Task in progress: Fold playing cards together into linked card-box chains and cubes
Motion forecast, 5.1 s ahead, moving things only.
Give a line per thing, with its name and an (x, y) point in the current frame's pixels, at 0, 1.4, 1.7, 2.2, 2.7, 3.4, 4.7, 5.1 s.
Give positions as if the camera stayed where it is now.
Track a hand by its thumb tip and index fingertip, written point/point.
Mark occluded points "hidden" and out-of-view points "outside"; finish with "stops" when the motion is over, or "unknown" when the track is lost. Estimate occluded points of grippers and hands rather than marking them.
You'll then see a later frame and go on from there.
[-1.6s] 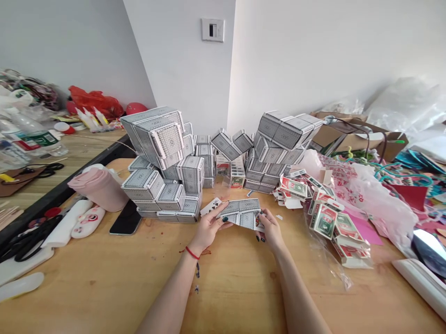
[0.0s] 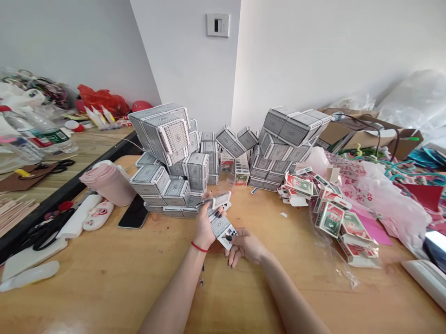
linked chain of folded playing cards: (222, 221) (223, 213) (232, 209) (247, 208) (246, 198) (254, 201) stops
black-suit playing card: (215, 205) (215, 205) (215, 205) (215, 205) (215, 205) (221, 203) (245, 214) (243, 216)
left hand: (212, 201)/(214, 198) (213, 199)/(220, 197) (232, 212)/(237, 211) unknown
right hand: (227, 238)/(227, 246) (226, 228)/(227, 239) (235, 218)/(234, 235) (241, 218)/(237, 229) (247, 213)/(239, 227) (238, 218)/(236, 223) (249, 211)/(247, 211) (248, 212)/(247, 212)

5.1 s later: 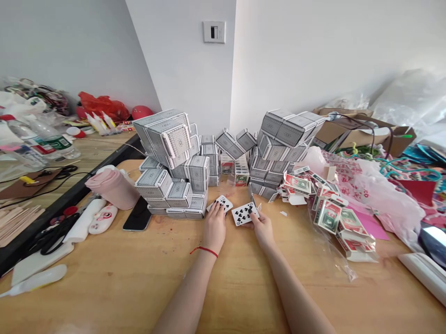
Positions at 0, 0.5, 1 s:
black-suit playing card: (221, 204) (223, 204) (237, 212)
left hand: (223, 214)/(226, 206) (220, 213)/(226, 204) (242, 223)/(245, 215)

